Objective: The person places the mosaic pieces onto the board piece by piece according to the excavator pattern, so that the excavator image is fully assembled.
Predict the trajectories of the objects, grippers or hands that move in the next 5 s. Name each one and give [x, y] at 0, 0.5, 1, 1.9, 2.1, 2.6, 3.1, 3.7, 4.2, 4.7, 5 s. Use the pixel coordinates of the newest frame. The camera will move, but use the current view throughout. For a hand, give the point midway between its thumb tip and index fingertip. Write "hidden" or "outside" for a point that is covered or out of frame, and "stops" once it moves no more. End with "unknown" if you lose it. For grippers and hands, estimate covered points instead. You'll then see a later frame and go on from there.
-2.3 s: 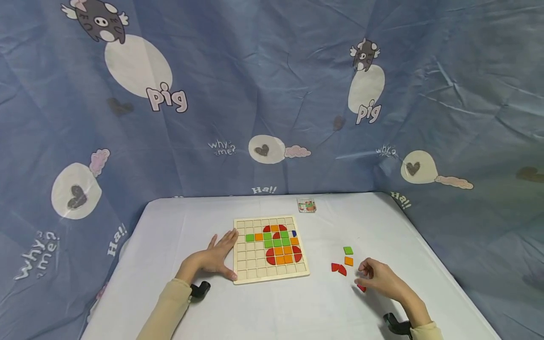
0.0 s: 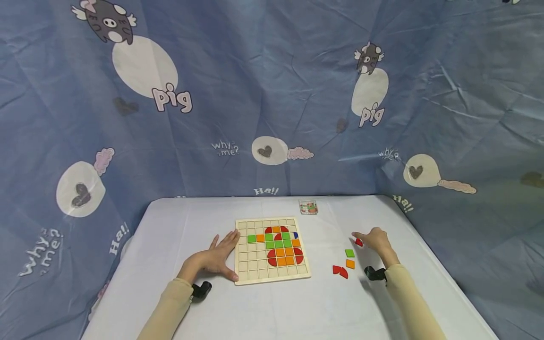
red quarter-circle tile: [359, 242] [357, 236] [356, 239] [355, 238] [350, 235] [304, 232] [256, 240] [243, 242] stops
right hand: [355, 239] [349, 240] [355, 230] [351, 241] [345, 237] [299, 234] [251, 241] [238, 241] stops

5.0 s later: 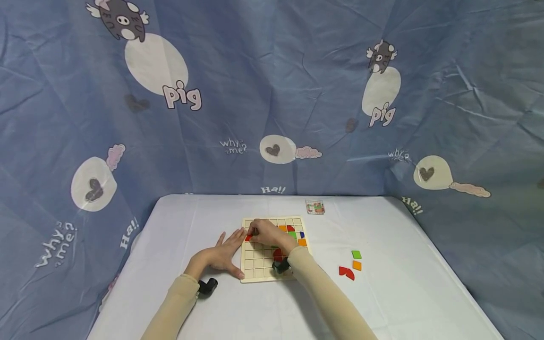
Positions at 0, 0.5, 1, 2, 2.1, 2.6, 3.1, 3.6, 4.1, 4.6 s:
green square tile: [356, 254] [356, 254] [356, 254] [356, 253] [354, 253] [344, 248] [278, 242] [250, 247] stops
right hand: [244, 238] [244, 237] [283, 239] [350, 256] [348, 254] [336, 249] [273, 243] [245, 248] [243, 246] [252, 244]

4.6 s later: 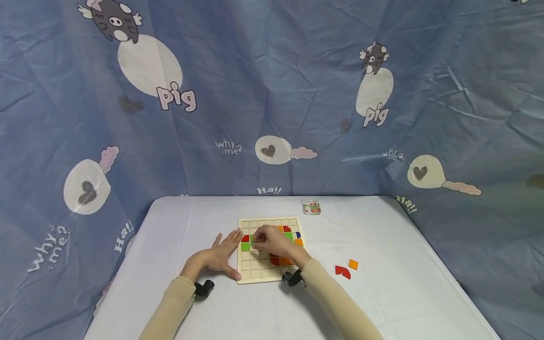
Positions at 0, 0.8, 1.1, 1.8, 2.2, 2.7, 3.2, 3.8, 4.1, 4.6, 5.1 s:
orange square tile: [353, 264] [353, 264] [354, 264] [346, 258] [302, 248] [251, 257] [245, 255] stops
right hand: [248, 245] [342, 261] [349, 266] [341, 260] [298, 250] [247, 258] [241, 256] [247, 256] [282, 257] [329, 269] [327, 262]

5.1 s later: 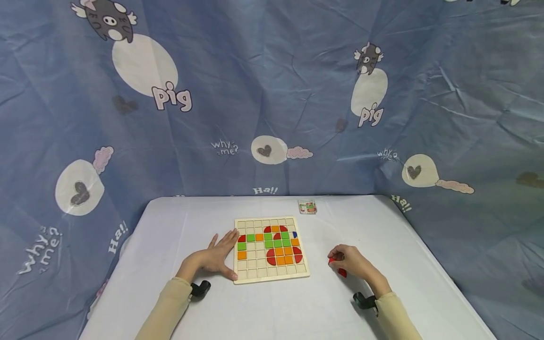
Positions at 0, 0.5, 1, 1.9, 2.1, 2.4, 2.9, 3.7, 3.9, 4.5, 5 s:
red quarter-circle tile: [332, 259] [322, 247] [324, 251] [322, 249] [321, 248] [321, 247] [315, 244] [242, 268] [242, 265] stops
right hand: [323, 261] [315, 248] [317, 248] [316, 250] [313, 251] [314, 251] [309, 247] [237, 269] [237, 266] stops

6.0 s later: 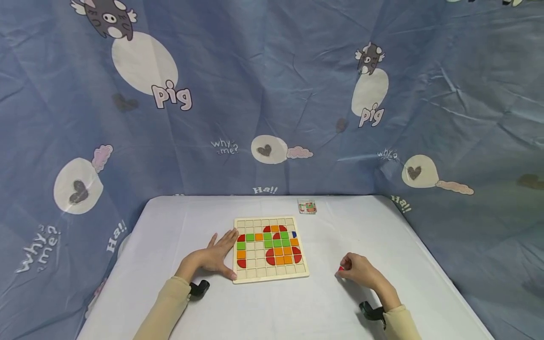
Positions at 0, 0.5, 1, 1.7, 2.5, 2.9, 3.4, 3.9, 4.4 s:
red quarter-circle tile: [342, 269] [338, 270] [335, 268] [312, 260] [252, 262] stops
right hand: [334, 269] [331, 264] [331, 269] [304, 262] [243, 264] [244, 263] [245, 263] [242, 247] [231, 244]

